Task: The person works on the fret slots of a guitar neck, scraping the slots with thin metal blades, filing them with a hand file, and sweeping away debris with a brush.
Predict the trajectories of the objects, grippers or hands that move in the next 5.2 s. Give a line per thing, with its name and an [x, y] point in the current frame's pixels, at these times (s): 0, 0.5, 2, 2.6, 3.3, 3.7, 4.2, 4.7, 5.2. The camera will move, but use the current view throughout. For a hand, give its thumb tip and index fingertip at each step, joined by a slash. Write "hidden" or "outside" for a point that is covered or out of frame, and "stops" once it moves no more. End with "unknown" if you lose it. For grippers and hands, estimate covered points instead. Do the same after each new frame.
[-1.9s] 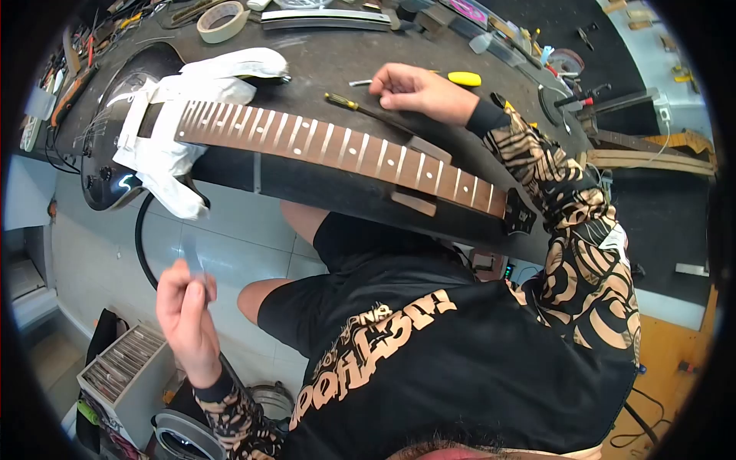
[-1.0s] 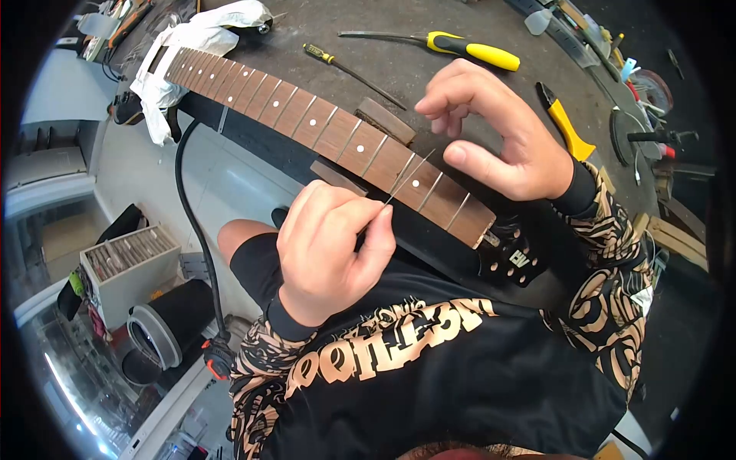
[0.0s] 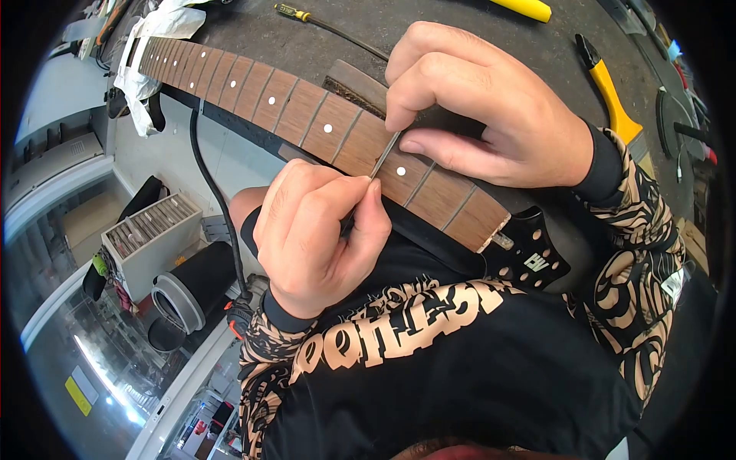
thin metal scraper blade: [385, 154] [386, 162] [385, 160] [389, 164] [417, 77] [434, 43] [443, 44] stops
small file with black and yellow handle: [337, 31] [337, 31] [337, 31] [337, 31] [337, 31] [337, 31] outside [170, 172] [328, 230]
left hand: [367, 184]/[361, 180] [368, 177]/[369, 183] [371, 183]/[366, 182] [372, 185]/[371, 183] [238, 186]/[229, 183] [235, 16]/outside outside [156, 232]/[175, 183] [289, 260]/[290, 224]
right hand: [413, 136]/[403, 124] [409, 144]/[414, 132] [406, 151]/[423, 130] [411, 156]/[424, 138] [444, 72]/[452, 59] [475, 48]/[471, 36] [484, 67]/[482, 45] [480, 64]/[476, 39] [480, 66]/[475, 39]

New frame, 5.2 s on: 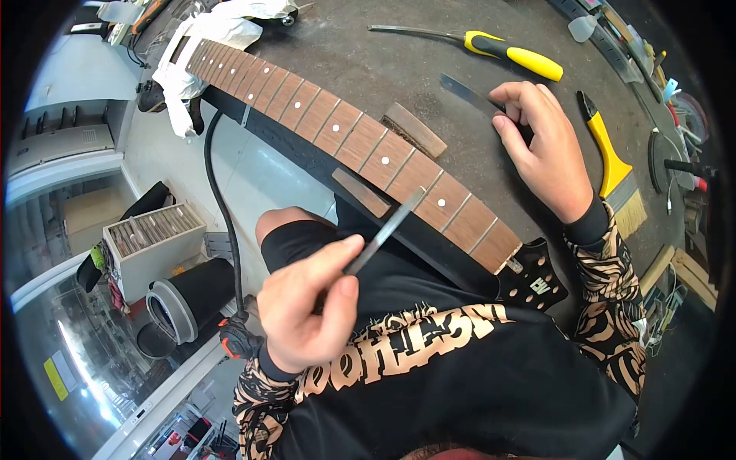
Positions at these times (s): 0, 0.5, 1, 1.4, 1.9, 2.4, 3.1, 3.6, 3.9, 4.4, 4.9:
small file with black and yellow handle: [371, 250] [401, 252] [401, 246] [404, 246] [403, 246] [405, 241] [399, 246] [406, 235] [409, 231] [402, 240] [403, 235]
left hand: [338, 272]/[348, 239] [368, 297]/[394, 251] [359, 288]/[394, 247] [362, 292]/[396, 248] [361, 293]/[395, 248] [361, 290]/[396, 243] [370, 294]/[393, 247] [368, 284]/[398, 238] [365, 284]/[398, 236] [361, 291]/[393, 244] [362, 288]/[392, 243]

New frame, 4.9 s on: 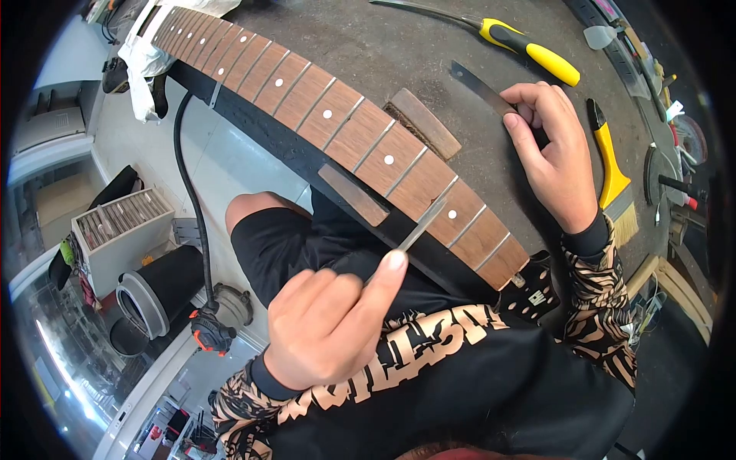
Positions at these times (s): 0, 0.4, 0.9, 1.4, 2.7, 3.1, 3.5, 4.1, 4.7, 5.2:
thin metal scraper blade: [483, 90] [496, 84] [499, 177] [465, 233] [435, 205] [439, 211] [446, 223] [436, 206] [454, 224] [501, 68]
small file with black and yellow handle: [403, 246] [239, 187] [276, 55] [284, 99] [284, 99] [284, 99] [284, 99] [284, 99] [284, 99] [278, 95]
left hand: [350, 303]/[391, 259] [235, 208]/[226, 188] [263, 118]/[256, 103] [440, 278]/[428, 240] [404, 229]/[416, 219] [406, 234]/[419, 225] [410, 240]/[426, 232] [402, 235]/[415, 224] [413, 241]/[430, 234] [274, 124]/[258, 119]
right hand: [513, 120]/[511, 100] [523, 115]/[525, 104] [538, 168]/[543, 158] [498, 217]/[499, 210] [457, 189]/[470, 178] [461, 194]/[473, 182] [470, 200]/[480, 190] [466, 187]/[473, 177] [479, 198]/[485, 192] [535, 105]/[529, 94]

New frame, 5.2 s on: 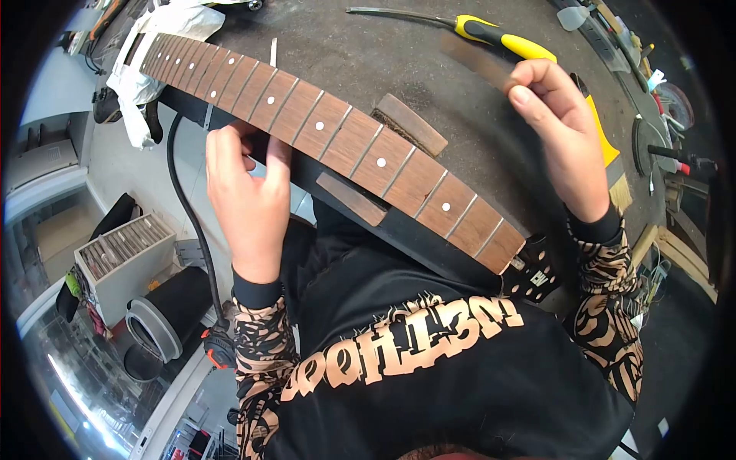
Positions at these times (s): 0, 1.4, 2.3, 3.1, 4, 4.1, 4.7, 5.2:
thin metal scraper blade: [478, 61] [445, 69] stops
small file with black and yellow handle: [269, 110] [344, 234] [384, 245] [387, 246] [393, 242] [402, 228] [394, 239] [381, 256]
left hand: [268, 139]/[252, 135] [332, 279]/[324, 239] [345, 282]/[370, 255] [348, 291]/[377, 251] [350, 285]/[378, 252] [356, 277]/[386, 244] [348, 285]/[379, 250] [343, 292]/[373, 257]
right hand: [514, 93]/[508, 83] [477, 85]/[472, 71] [472, 86]/[470, 73] stops

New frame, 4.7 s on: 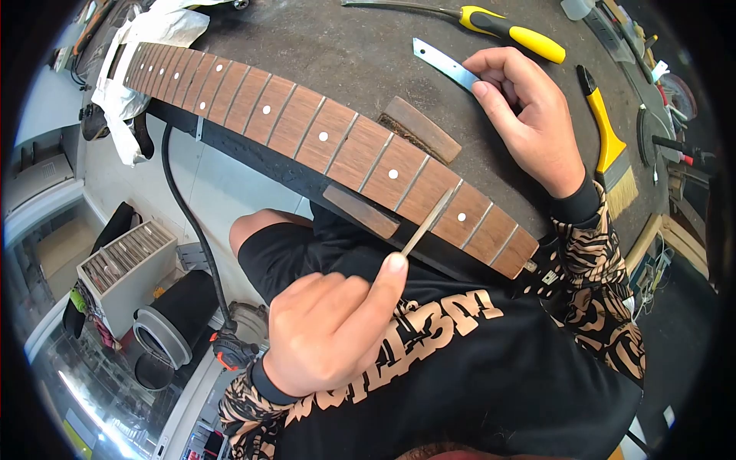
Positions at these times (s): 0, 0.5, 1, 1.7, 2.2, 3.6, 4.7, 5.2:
thin metal scraper blade: [449, 67] [448, 66] [448, 65] [447, 66] [468, 51] [442, 219] [435, 206] [435, 204]
small file with black and yellow handle: [407, 250] [394, 267] [410, 241] [407, 247] [249, 162] [301, 85] stops
left hand: [362, 296]/[393, 263] [357, 303]/[387, 270] [365, 292]/[395, 259] [363, 293]/[393, 261] [254, 183]/[240, 164] [413, 243]/[417, 229] [409, 225]/[417, 224] [408, 223]/[418, 222]
right hand: [477, 86]/[471, 69] [478, 88]/[472, 68] [478, 89]/[469, 68] [476, 89]/[467, 65] [502, 79]/[480, 66] [463, 198]/[454, 188] [456, 188]/[455, 177] [454, 184]/[453, 173]

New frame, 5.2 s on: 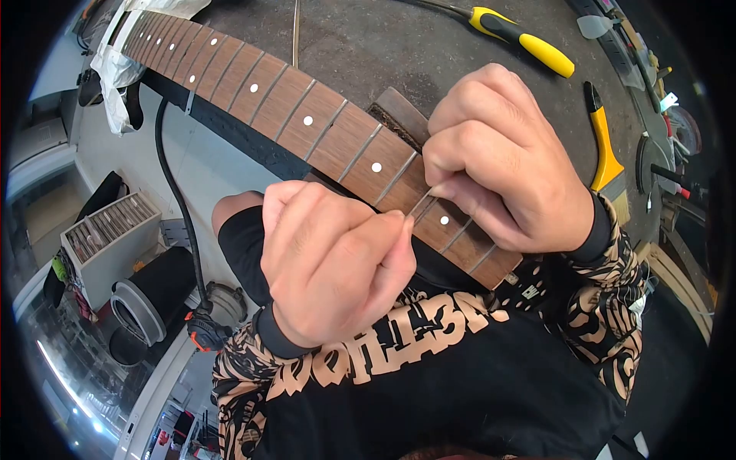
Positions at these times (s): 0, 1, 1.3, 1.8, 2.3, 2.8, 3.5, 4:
thin metal scraper blade: [419, 204] [414, 203] [425, 223] [180, 163] [165, 166] [160, 203] [154, 201] [243, 150]
yellow-handled paintbrush: [607, 161] [607, 161] [607, 161] [607, 161] [602, 175] [436, 396] [612, 115] [567, 175]
left hand: [388, 220]/[398, 221] [389, 215]/[396, 221] [392, 226]/[402, 232] [184, 226]/[193, 226] [158, 201]/[177, 227] [157, 231]/[175, 253] [160, 229]/[172, 235] [230, 171]/[228, 164]
right hand: [441, 186]/[441, 174] [441, 187]/[438, 173] [444, 199]/[441, 187] [570, 70]/[582, 54] [602, 162]/[617, 162] [643, 138]/[647, 69] [588, 80]/[608, 53] [550, 117]/[553, 85]

